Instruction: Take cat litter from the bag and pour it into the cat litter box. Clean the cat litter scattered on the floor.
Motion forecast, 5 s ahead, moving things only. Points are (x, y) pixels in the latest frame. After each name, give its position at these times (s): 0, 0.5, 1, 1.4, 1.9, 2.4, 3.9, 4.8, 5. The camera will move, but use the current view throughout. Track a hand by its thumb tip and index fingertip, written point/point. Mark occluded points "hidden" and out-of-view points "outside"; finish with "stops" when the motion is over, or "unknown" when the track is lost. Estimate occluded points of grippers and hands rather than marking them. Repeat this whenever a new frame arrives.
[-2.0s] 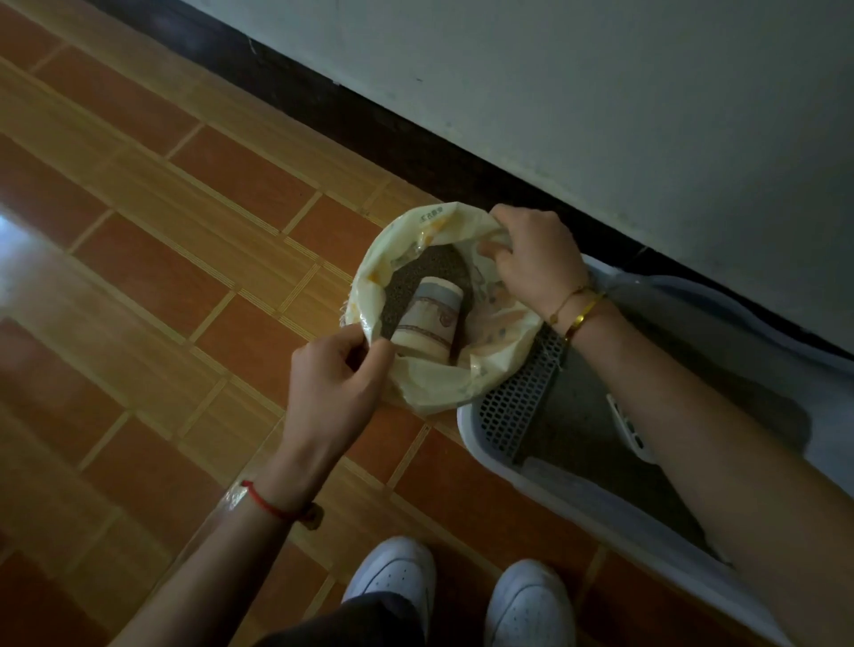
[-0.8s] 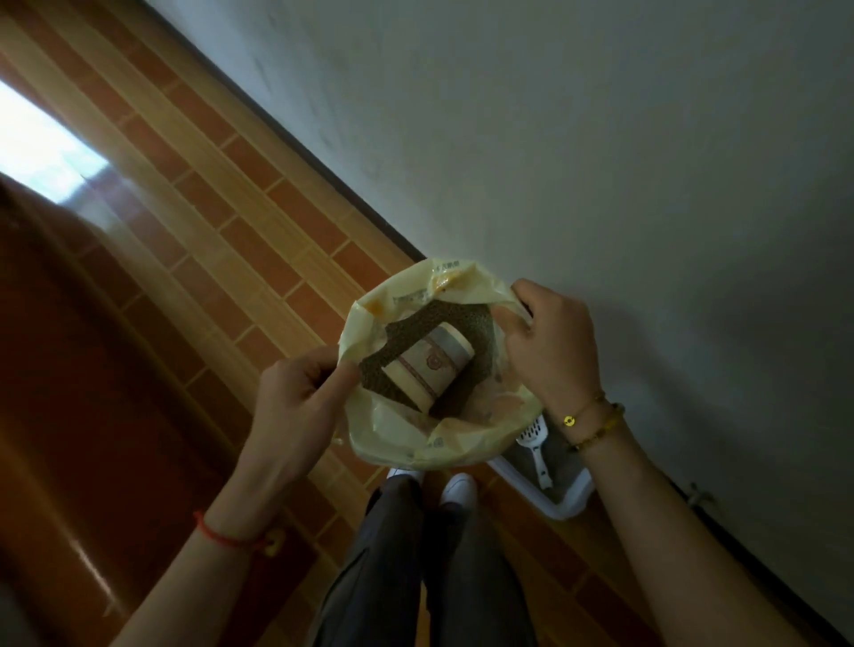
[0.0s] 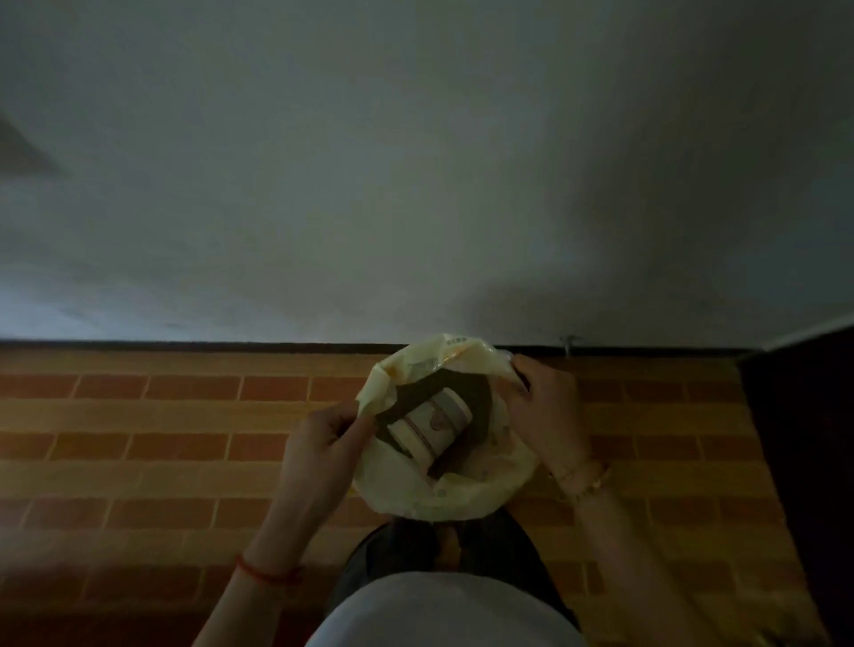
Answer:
pale yellow plastic bag of cat litter: (444, 427) (599, 591) outside outside outside outside outside outside outside
left hand: (374, 409)/(379, 436) (575, 528)/(555, 557) outside outside outside outside outside outside outside
right hand: (495, 375)/(501, 391) (697, 597)/(688, 606) outside outside outside outside outside outside outside

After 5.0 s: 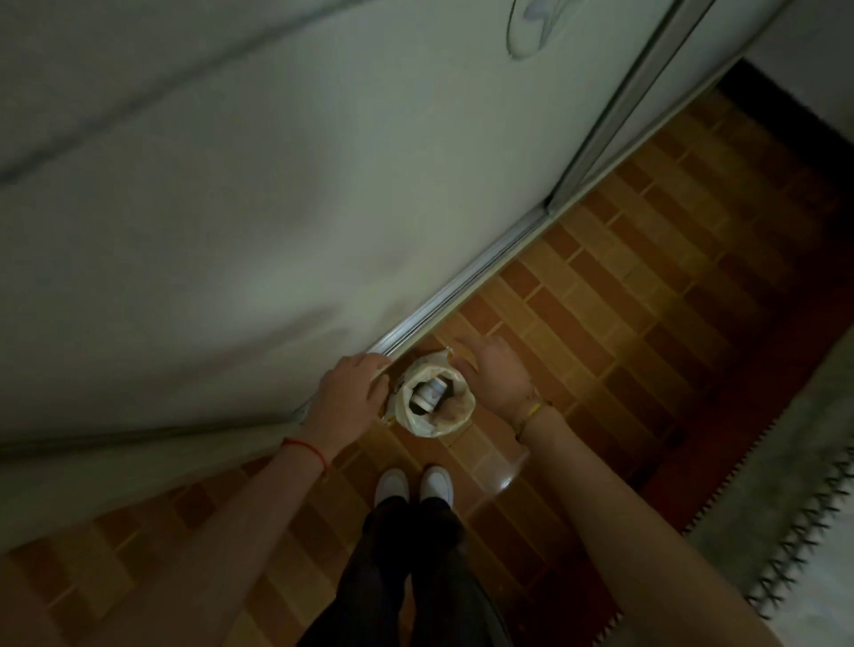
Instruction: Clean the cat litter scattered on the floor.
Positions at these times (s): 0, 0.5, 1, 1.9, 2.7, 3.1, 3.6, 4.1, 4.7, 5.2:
left hand: (384, 376)/(387, 362) (296, 451)/(320, 402) outside/(63, 631) unknown
right hand: (455, 358)/(457, 339) (437, 387)/(446, 344) (338, 561)/(338, 448) unknown

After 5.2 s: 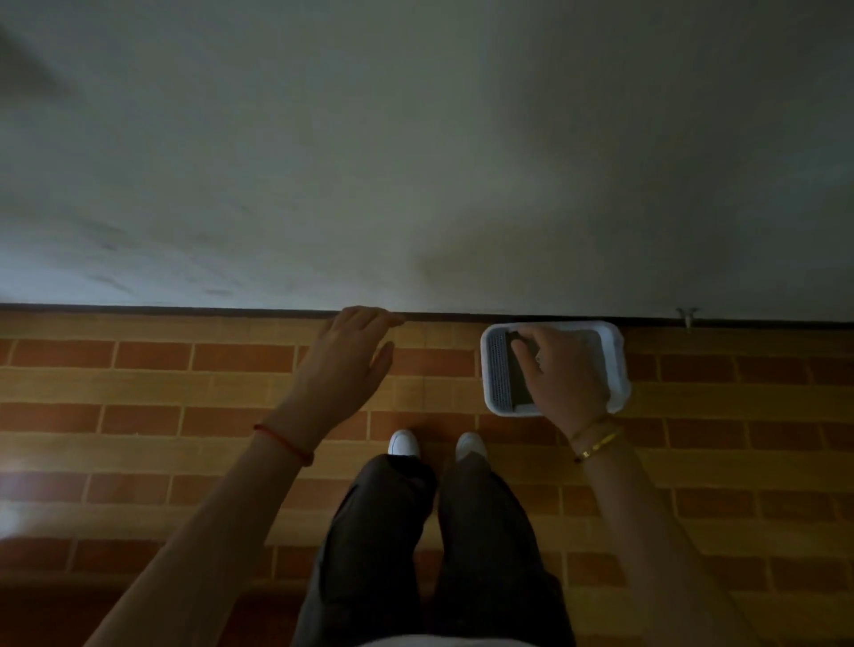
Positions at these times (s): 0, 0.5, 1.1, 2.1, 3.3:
left hand: (388, 345)/(399, 319) (415, 338)/(421, 323) (426, 346)/(430, 334) (418, 358)/(430, 354) (416, 367)/(429, 365)
right hand: (517, 341)/(519, 343) (474, 340)/(477, 337) (456, 347)/(463, 344) (430, 367)/(430, 362) (424, 366)/(425, 365)

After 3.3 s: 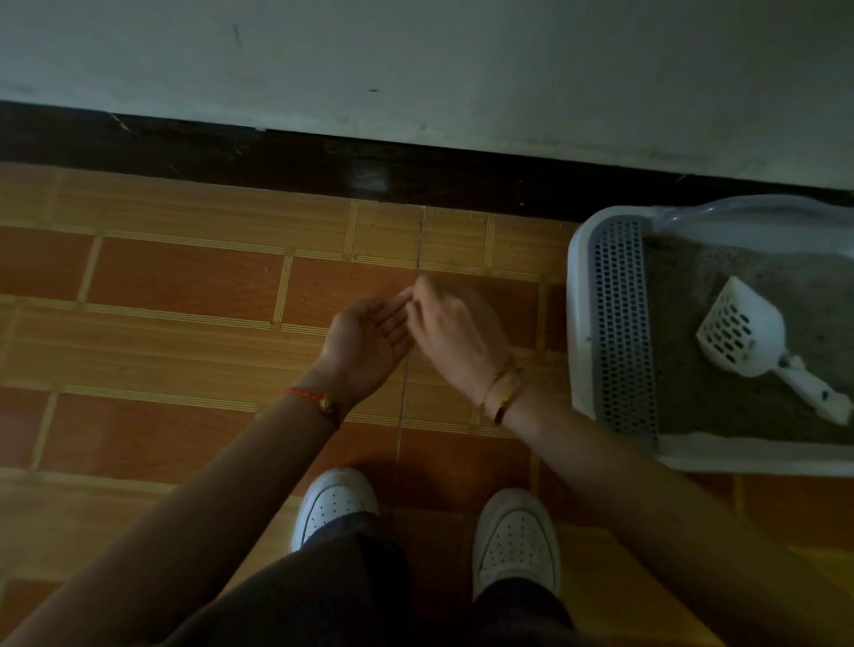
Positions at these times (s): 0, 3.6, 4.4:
left hand: (386, 305)/(422, 300) (401, 327)/(431, 323) (391, 331)/(422, 322)
right hand: (407, 300)/(411, 301) (409, 334)/(415, 334) (472, 299)/(469, 284)

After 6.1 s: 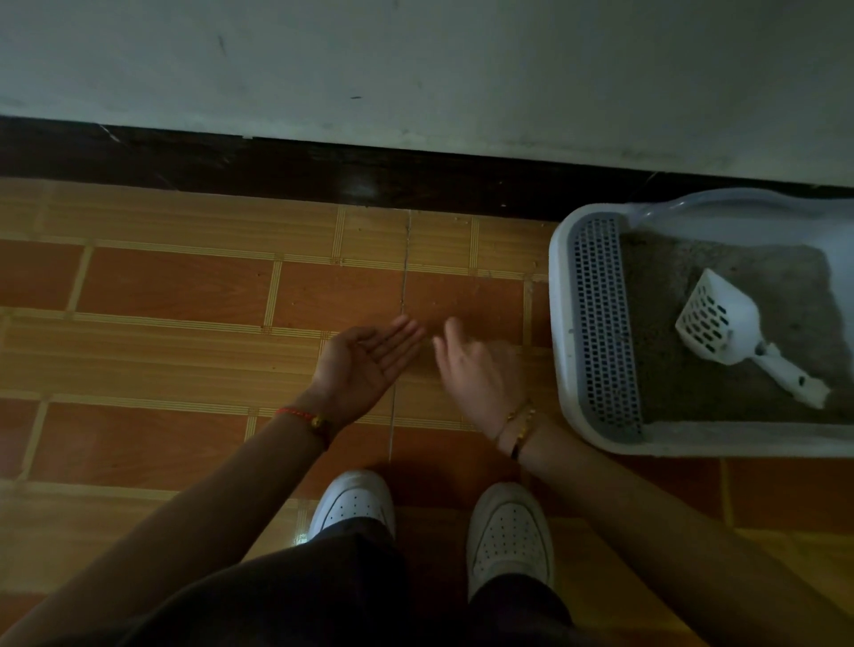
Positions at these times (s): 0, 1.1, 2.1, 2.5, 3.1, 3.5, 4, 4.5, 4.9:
small bunch of cat litter granules: (387, 352) (379, 357) (364, 351) (376, 354) (391, 354) (397, 352) (396, 352) (395, 355) (382, 358)
left hand: (383, 336)/(413, 327) (379, 339)/(410, 329) (359, 332)/(391, 324) (366, 338)/(398, 331) (391, 336)/(419, 330) (395, 333)/(426, 327) (397, 335)/(428, 328) (394, 336)/(425, 332) (380, 339)/(411, 333)
right hand: (441, 337)/(451, 342) (454, 403)/(454, 396) (447, 295)/(465, 279) (457, 305)/(452, 282) (457, 338)/(463, 311) (551, 365)/(545, 352) (528, 347)/(540, 343) (464, 302)/(472, 285) (466, 296)/(471, 279)

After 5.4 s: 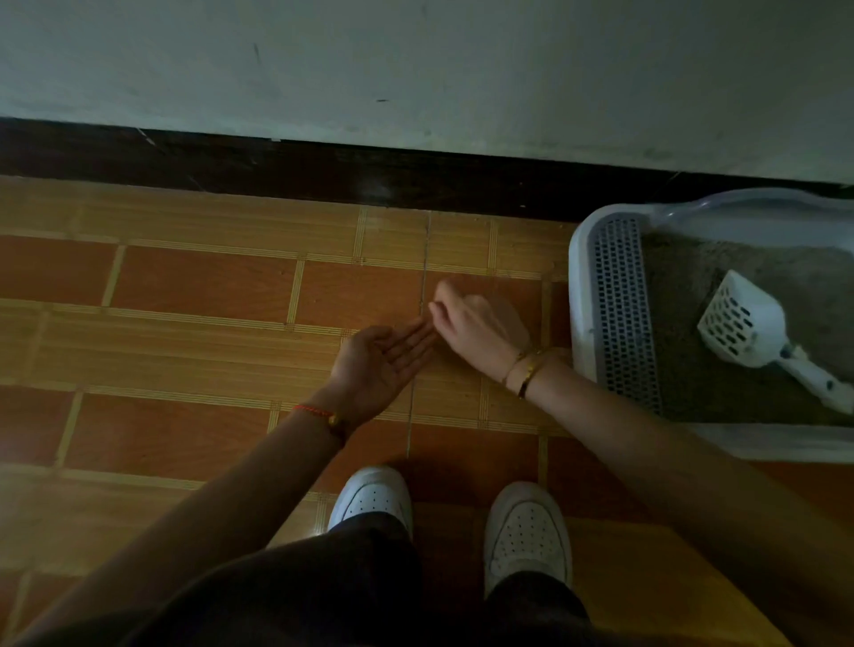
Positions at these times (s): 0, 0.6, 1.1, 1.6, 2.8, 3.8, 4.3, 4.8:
small bunch of cat litter granules: (403, 354) (409, 330) (401, 281) (277, 48) hidden hidden hidden hidden
left hand: (401, 333)/(431, 328) (408, 307)/(438, 298) (388, 257)/(428, 246) outside unknown
right hand: (435, 300)/(439, 303) (420, 292)/(420, 289) (413, 254)/(382, 261) outside/(198, 33) unknown

